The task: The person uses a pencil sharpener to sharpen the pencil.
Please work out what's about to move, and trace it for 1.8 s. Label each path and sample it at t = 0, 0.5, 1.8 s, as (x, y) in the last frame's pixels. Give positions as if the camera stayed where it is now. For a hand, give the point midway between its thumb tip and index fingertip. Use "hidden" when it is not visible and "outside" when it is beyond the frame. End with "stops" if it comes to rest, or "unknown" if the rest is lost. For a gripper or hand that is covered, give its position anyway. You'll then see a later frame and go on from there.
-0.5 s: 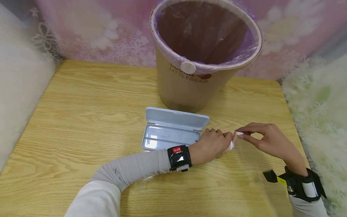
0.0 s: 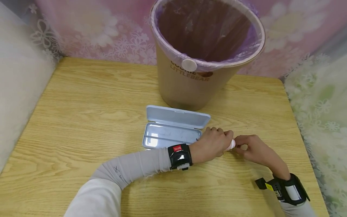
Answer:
right hand: (233, 148) (242, 160) (235, 158)

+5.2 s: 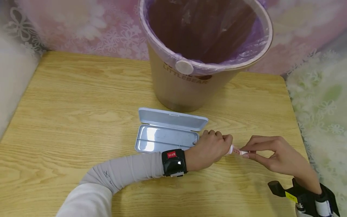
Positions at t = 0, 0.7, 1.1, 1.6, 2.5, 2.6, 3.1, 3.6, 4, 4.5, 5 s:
right hand: (246, 155) (232, 154) (241, 167) (239, 137) (245, 158) (247, 149) (232, 147) (237, 166) (243, 140) (231, 157) (246, 149)

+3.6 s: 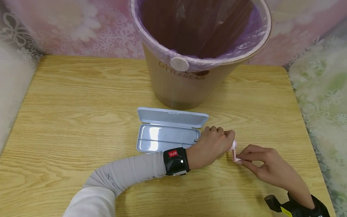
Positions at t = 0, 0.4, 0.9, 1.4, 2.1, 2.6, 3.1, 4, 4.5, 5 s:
right hand: (240, 162) (245, 135) (234, 153) (248, 145) (235, 156) (250, 151) (234, 139) (244, 160) (249, 150) unknown

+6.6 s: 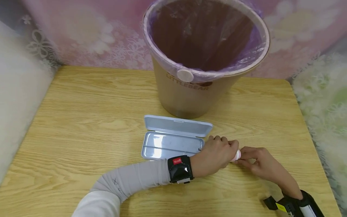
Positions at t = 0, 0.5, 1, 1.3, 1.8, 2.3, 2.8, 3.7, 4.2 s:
right hand: (238, 161) (251, 165) (243, 143) (239, 155) (247, 169) (243, 141) (238, 161) (245, 143) (237, 163)

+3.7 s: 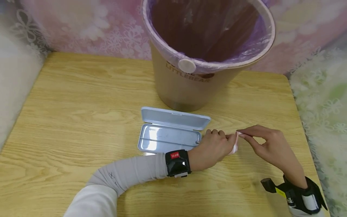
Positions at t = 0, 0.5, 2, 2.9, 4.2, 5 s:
right hand: (243, 138) (233, 157) (246, 160) (234, 158) (234, 158) (240, 138)

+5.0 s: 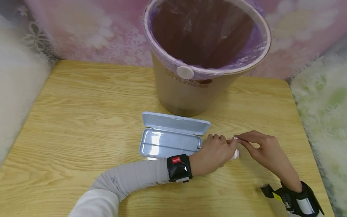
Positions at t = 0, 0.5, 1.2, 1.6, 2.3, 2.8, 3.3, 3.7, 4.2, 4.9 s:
right hand: (240, 143) (236, 165) (247, 145) (236, 152) (250, 166) (250, 152) (237, 144) (238, 167) (248, 146) (236, 165)

